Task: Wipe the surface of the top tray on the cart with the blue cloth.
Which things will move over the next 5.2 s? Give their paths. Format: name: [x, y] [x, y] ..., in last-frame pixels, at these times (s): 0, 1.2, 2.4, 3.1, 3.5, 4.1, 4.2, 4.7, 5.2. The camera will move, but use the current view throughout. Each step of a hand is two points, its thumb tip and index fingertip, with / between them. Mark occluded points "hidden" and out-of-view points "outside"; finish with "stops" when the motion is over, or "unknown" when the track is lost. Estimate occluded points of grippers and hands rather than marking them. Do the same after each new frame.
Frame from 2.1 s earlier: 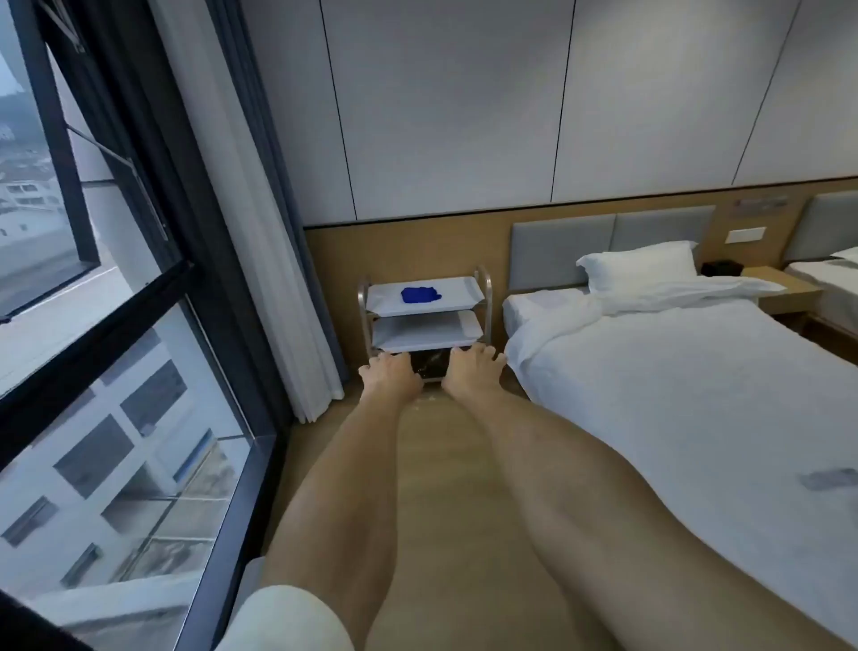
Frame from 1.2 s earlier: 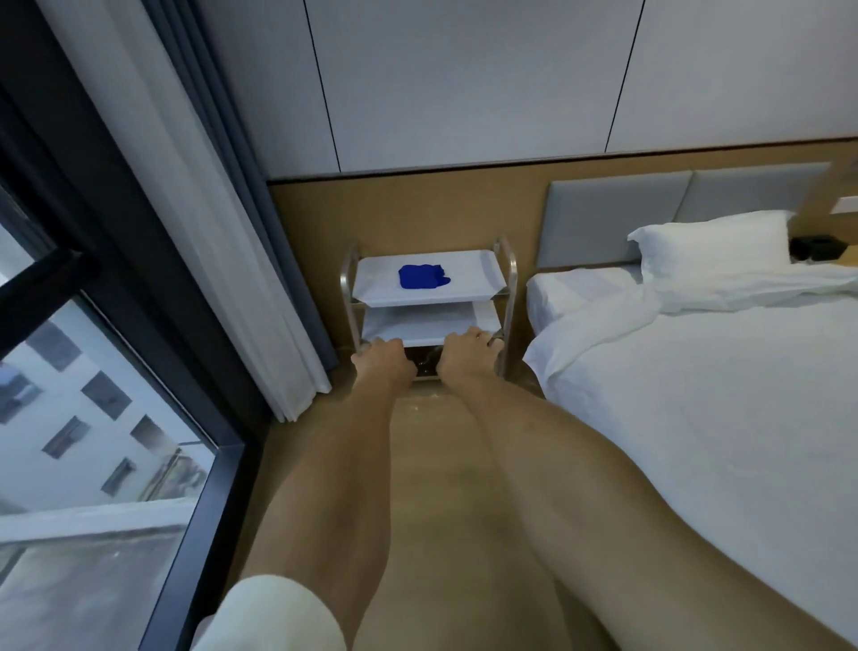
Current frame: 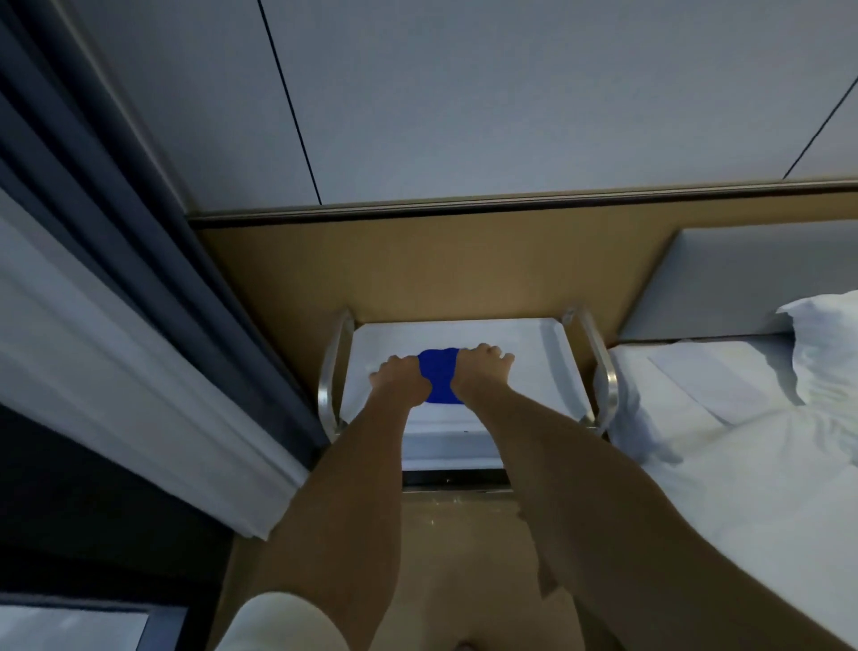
blue cloth: [445, 376] [451, 368] [379, 335] [375, 352] [375, 399] [395, 360] [397, 360] [450, 368] [423, 342]
left hand: [418, 378]/[411, 366] [367, 320]/[360, 297] [355, 311]/[350, 298] [355, 308]/[348, 299] [355, 310]/[348, 302] [363, 317]/[349, 305] [364, 319]/[351, 306] [367, 333]/[357, 311] [374, 362]/[352, 356]
right hand: [468, 381]/[472, 365] [431, 389]/[436, 358] [349, 344]/[366, 317] [341, 353]/[361, 330] [347, 409]/[365, 389] [369, 358]/[388, 348] [373, 357]/[391, 350] [427, 361]/[447, 354] [399, 348]/[405, 335]

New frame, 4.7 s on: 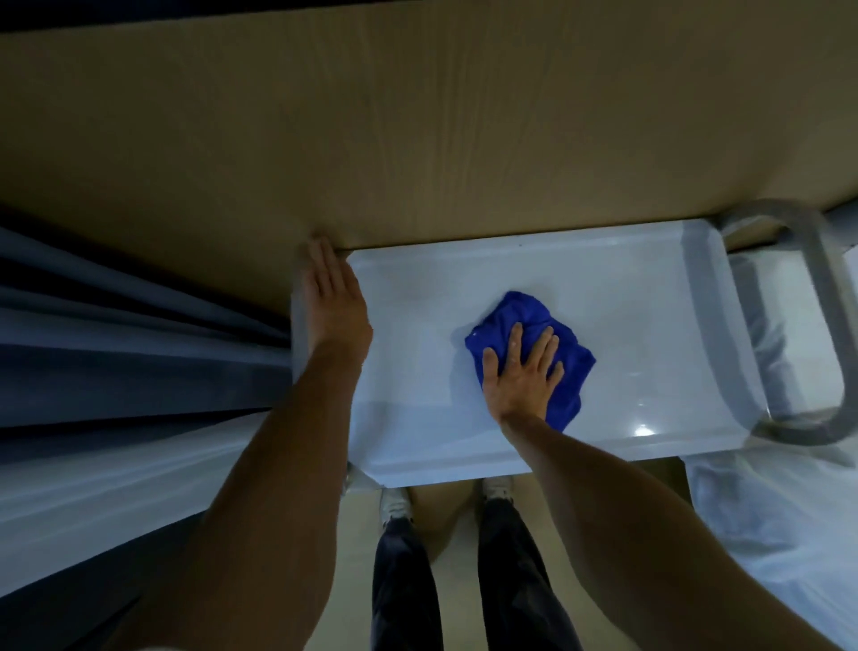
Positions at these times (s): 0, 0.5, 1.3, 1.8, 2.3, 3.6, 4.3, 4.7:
blue cloth: [530, 360] [471, 298] [469, 312] [405, 280] [511, 388] [520, 309] [568, 422] [583, 348]
left hand: [365, 304]/[335, 255] [382, 342]/[339, 330] [379, 344]/[345, 332] [385, 341]/[345, 331] [383, 344]/[350, 334] [388, 344]/[352, 332] [388, 342]/[354, 333] [460, 289]/[438, 277]
right hand: [487, 352]/[520, 327] [428, 316]/[434, 279] [429, 319]/[445, 287] [368, 297]/[376, 266] [475, 379]/[503, 357] [479, 295]/[505, 276] [529, 423]/[550, 406] [538, 342]/[553, 313]

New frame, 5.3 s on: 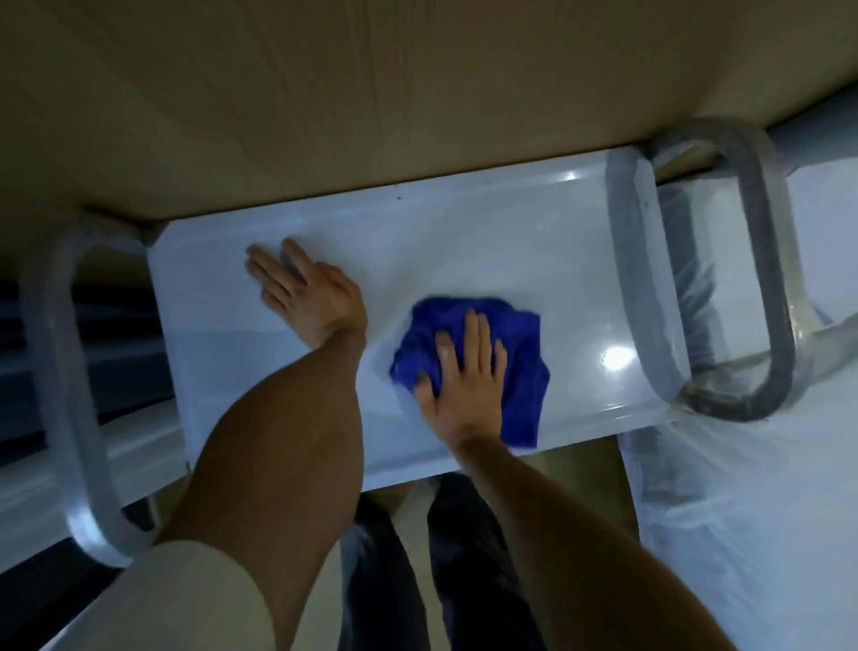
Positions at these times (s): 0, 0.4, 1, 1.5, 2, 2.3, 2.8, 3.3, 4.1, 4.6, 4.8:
blue cloth: [472, 366] [474, 303] [475, 222] [505, 364] [536, 245] [539, 247] [542, 209] [567, 381] [577, 209] [616, 342] [606, 205]
left hand: [313, 267]/[282, 248] [312, 264]/[282, 249] [318, 264]/[286, 245] [318, 268]/[284, 248] [332, 260]/[287, 246] [381, 256]/[362, 243] [392, 208]/[360, 196] [401, 205]/[371, 200] [438, 253]/[396, 236] stops
right hand: [423, 370]/[444, 338] [422, 297]/[450, 265] [421, 220]/[449, 187] [457, 363]/[481, 335] [488, 232]/[523, 199] [489, 235]/[523, 203] [499, 207]/[520, 174] [522, 390]/[544, 363] [531, 200]/[558, 173] [569, 329]/[588, 303] [555, 193]/[585, 165]

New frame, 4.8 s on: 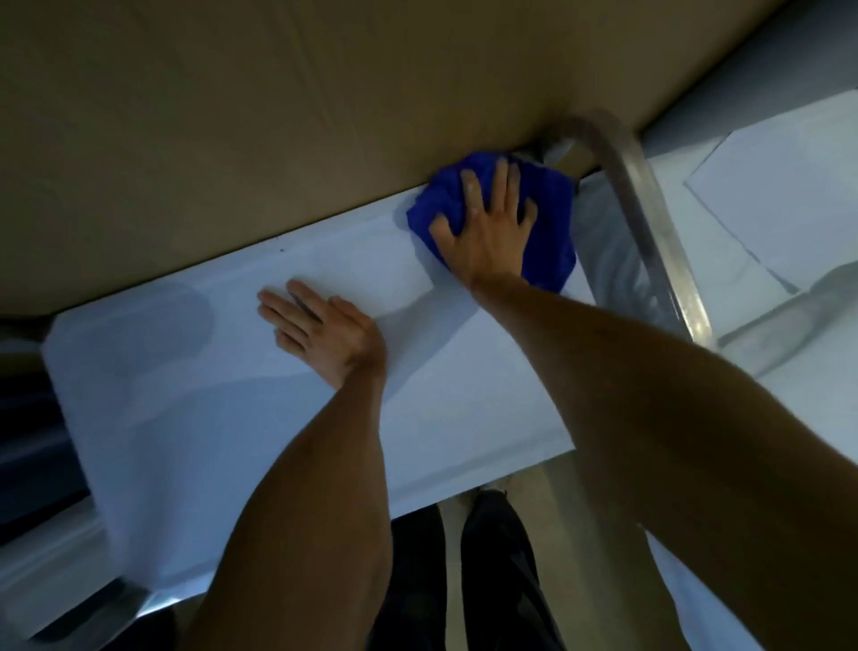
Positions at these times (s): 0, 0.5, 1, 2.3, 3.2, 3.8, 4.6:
blue cloth: [496, 221] [432, 239] [467, 232] [571, 287] [555, 424] [581, 443] [403, 502]
left hand: [328, 301]/[286, 291] [330, 298]/[287, 291] [326, 300]/[283, 291] [411, 297]/[378, 282] [418, 324]/[390, 299] [442, 400]/[418, 365] [296, 518]/[246, 470]
right hand: [437, 220]/[470, 183] [370, 274]/[371, 232] [403, 248]/[420, 210] [533, 274]/[559, 237] [504, 431]/[535, 385] [537, 460]/[572, 420] [350, 524]/[371, 468]

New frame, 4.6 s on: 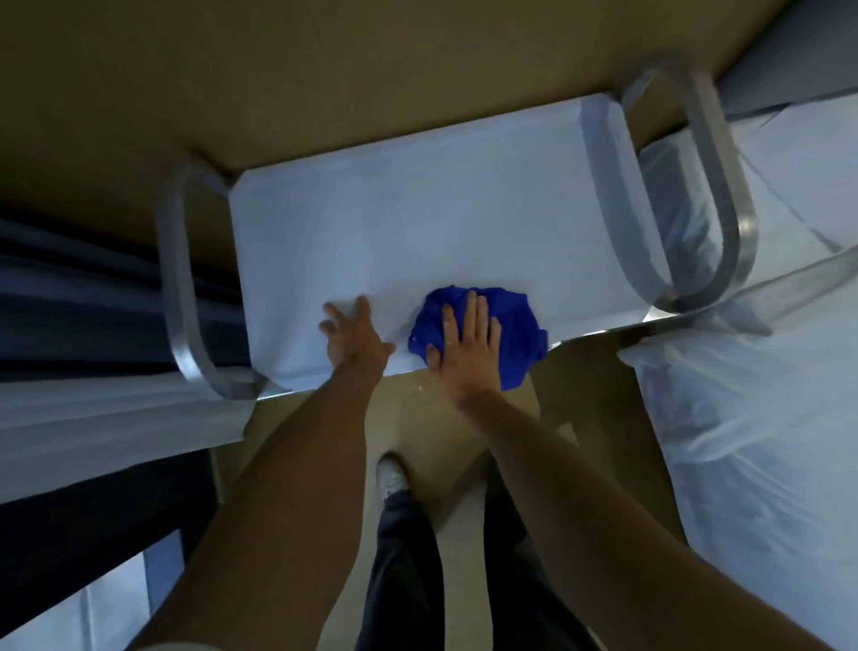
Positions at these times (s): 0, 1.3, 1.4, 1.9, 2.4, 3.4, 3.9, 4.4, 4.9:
blue cloth: [477, 334] [468, 328] [465, 325] [296, 353] [344, 335] [317, 357] [289, 196] [307, 338] [292, 200]
left hand: [389, 342]/[358, 299] [202, 296]/[134, 260] [202, 289]/[139, 261] [203, 285]/[164, 254] [217, 237]/[180, 212] [207, 202]/[167, 178] [191, 178]/[158, 168] [201, 176]/[167, 174] [210, 181]/[164, 169]
right hand: [434, 342]/[454, 307] [429, 336]/[464, 304] [424, 332]/[464, 304] [239, 378]/[258, 337] [304, 354]/[328, 316] [273, 383]/[283, 352] [243, 203]/[260, 169] [259, 350]/[288, 321] [248, 188]/[280, 165]

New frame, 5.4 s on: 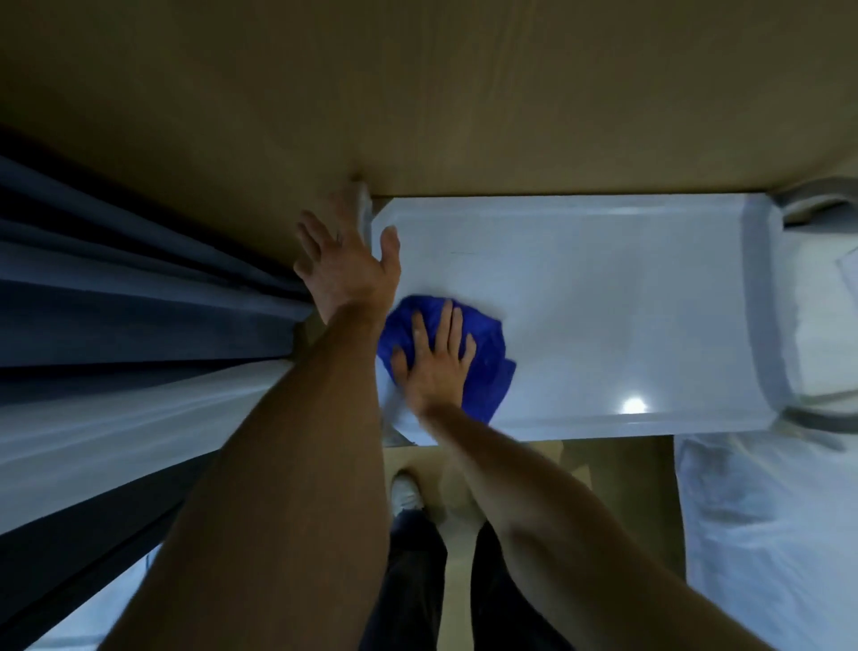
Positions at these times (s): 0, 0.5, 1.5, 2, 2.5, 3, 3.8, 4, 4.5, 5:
blue cloth: [445, 356] [424, 358] [489, 392] [513, 253] [430, 237] [520, 244] [516, 243] [593, 244] [643, 236] [708, 230]
left hand: [388, 232]/[329, 204] [380, 231]/[328, 204] [396, 236]/[335, 205] [398, 232]/[339, 209] [397, 235]/[339, 202] [391, 236]/[338, 200] [389, 235]/[347, 209] [393, 232]/[347, 204] [587, 295]/[539, 250] [614, 300]/[567, 247]
right hand: [398, 350]/[420, 321] [373, 387]/[374, 351] [453, 396]/[469, 371] [474, 238]/[501, 212] [384, 244]/[385, 215] [493, 229]/[510, 201] [477, 239]/[491, 205] [568, 237]/[584, 211] [609, 226]/[623, 198] [685, 224]/[699, 201]

